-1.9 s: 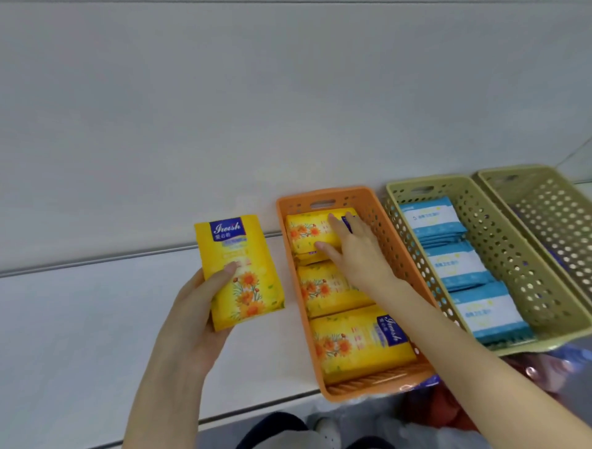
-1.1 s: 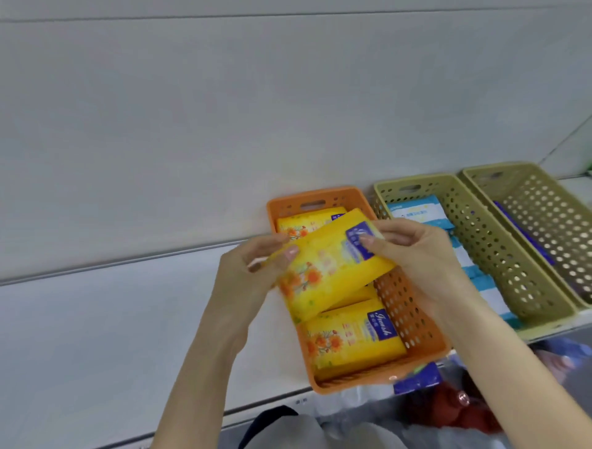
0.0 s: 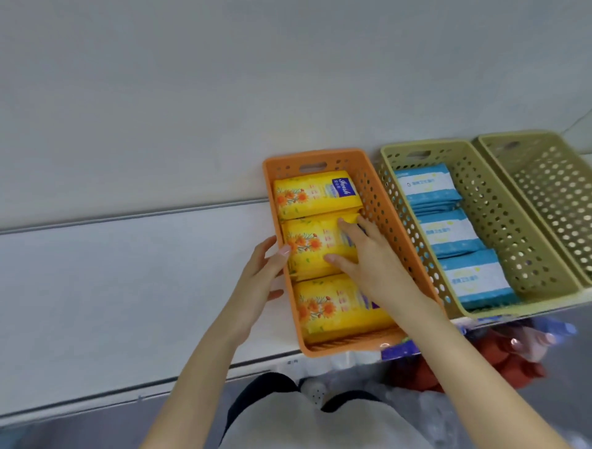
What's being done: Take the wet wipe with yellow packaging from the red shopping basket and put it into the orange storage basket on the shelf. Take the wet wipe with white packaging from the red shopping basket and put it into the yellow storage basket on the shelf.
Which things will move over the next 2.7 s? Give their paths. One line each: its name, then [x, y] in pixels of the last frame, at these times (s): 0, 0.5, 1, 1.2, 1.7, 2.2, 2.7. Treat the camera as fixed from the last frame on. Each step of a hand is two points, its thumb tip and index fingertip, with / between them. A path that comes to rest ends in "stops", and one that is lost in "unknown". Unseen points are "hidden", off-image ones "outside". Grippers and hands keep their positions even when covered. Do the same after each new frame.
yellow wet wipe pack: [324, 243] [330, 260] stops
left hand: [288, 243]/[283, 232] [245, 307]/[240, 294] outside outside outside outside outside
right hand: [326, 253]/[340, 214] [348, 253]/[343, 212] outside outside outside outside outside

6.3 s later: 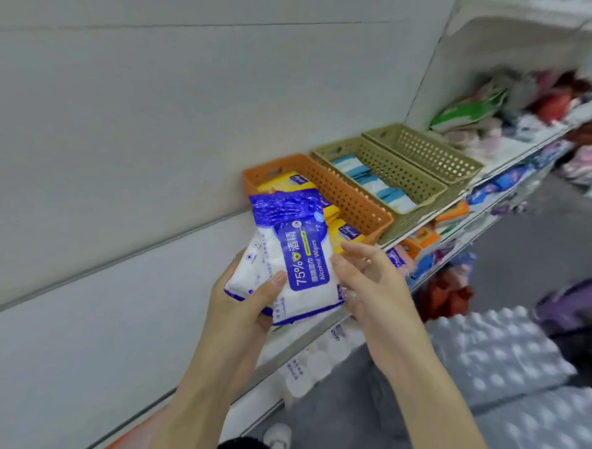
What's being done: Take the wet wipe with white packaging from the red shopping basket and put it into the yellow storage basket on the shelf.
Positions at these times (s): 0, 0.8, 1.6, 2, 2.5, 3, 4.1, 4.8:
white and blue alcohol wipe pack: [298, 256] [435, 155] [427, 147] [392, 159] [391, 161] [403, 147] stops
white and blue alcohol wipe pack: [250, 271] [430, 143] [400, 127] [387, 134] [393, 140] [422, 124] [448, 131] [449, 125]
left hand: [286, 276]/[284, 245] [451, 148]/[426, 141] [394, 133]/[388, 126] [379, 140]/[374, 134] [385, 146]/[379, 141] [411, 130]/[404, 129] [419, 132]/[414, 136] [419, 118]/[417, 128]
right hand: [332, 256]/[335, 248] [453, 172]/[445, 174] [435, 146]/[430, 150] [393, 162]/[392, 162] [393, 164]/[393, 166] [431, 118]/[417, 133] [449, 134]/[447, 136] [453, 141]/[432, 151]

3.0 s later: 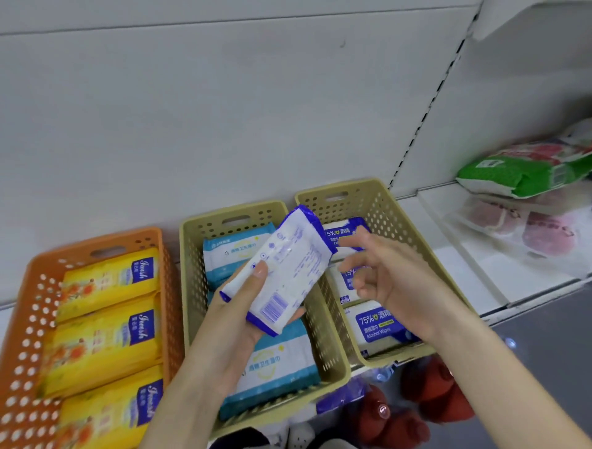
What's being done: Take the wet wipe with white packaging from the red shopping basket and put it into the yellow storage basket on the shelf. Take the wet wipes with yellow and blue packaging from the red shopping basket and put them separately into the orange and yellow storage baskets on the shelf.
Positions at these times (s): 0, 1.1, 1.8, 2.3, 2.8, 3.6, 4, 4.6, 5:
white and blue alcohol wipe pack: [281, 269] [317, 314] [319, 303] [382, 265] [357, 271] [358, 278] [321, 335] hidden hidden
left hand: [268, 268]/[276, 249] [265, 288]/[274, 280] [278, 255]/[264, 278] [310, 275]/[303, 247] [338, 280]/[328, 237] [337, 278]/[323, 233] [148, 384]/[142, 351] unknown
right hand: [351, 230]/[332, 245] [361, 287]/[359, 287] [351, 316]/[337, 298] [386, 272]/[381, 275] [359, 282]/[356, 285] [366, 262]/[365, 277] [214, 384]/[225, 320] outside unknown

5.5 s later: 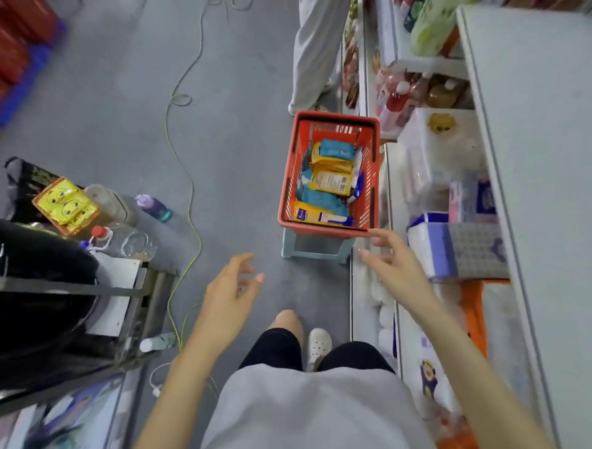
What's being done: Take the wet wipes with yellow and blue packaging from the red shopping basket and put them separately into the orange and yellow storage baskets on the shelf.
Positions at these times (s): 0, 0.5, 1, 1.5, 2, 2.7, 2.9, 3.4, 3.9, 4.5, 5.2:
yellow wet wipe pack: [309, 213] [309, 213] [309, 213] [309, 213] [314, 214] [318, 178] [314, 153] [321, 112] [326, 123] hidden hidden
blue wet wipe pack: hidden [330, 201] [330, 201] [330, 206] [328, 204] [350, 167] [363, 149] [357, 105] [355, 156] hidden hidden
left hand: [259, 277]/[257, 259] [298, 182]/[298, 179] [314, 195]/[307, 198] [314, 201]/[312, 204] [318, 210]/[308, 208] [318, 174]/[308, 173] [309, 147]/[304, 151] [312, 103]/[323, 107] [346, 144]/[372, 138] unknown
right hand: [359, 248]/[365, 229] [343, 174]/[348, 174] [334, 201]/[341, 200] [330, 200]/[336, 203] [332, 200]/[338, 201] [357, 160]/[358, 165] [381, 145]/[379, 146] [362, 119]/[368, 107] [342, 180]/[360, 155] unknown

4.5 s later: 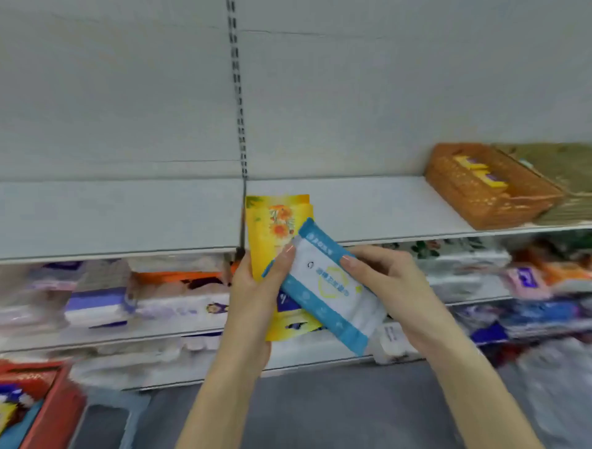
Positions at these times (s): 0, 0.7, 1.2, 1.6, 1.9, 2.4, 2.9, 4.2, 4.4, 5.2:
yellow wet wipe pack: [278, 259] [578, 200] outside [551, 143] [544, 153] [542, 154] [554, 138] [562, 166] [543, 179] [530, 184]
blue wet wipe pack: [328, 285] outside outside [567, 175] [547, 180] [546, 181] [562, 166] stops
left hand: [293, 251]/[291, 244] [570, 202]/[560, 202] [580, 154]/[576, 147] [525, 145]/[518, 145] [513, 159]/[510, 159] [520, 155]/[501, 159] [533, 146]/[518, 147] [498, 169]/[490, 165] [488, 175]/[478, 174] [496, 178]/[482, 183]
right hand: [337, 259]/[325, 262] outside outside [574, 176]/[569, 177] [552, 182]/[551, 182] [552, 186]/[552, 190] outside/[590, 158] [579, 163]/[571, 167] [546, 179]/[550, 176] [527, 189]/[545, 193]

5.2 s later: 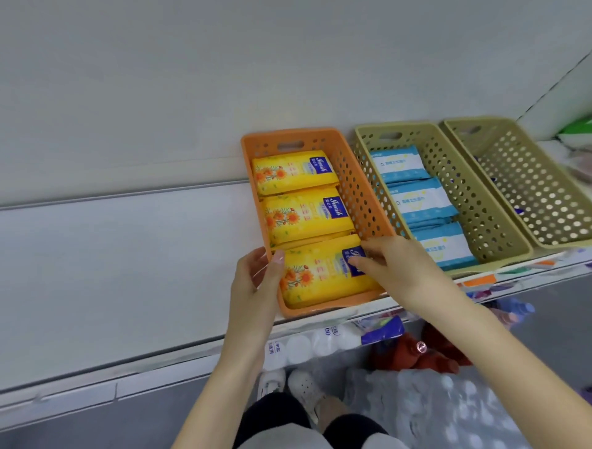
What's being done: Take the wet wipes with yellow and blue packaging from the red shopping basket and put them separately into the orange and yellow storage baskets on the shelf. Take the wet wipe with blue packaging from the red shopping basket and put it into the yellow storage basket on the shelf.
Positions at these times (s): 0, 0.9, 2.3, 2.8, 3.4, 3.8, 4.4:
left hand: [277, 248]/[271, 241] outside outside outside outside outside outside
right hand: [348, 253]/[370, 272] outside outside outside outside outside outside

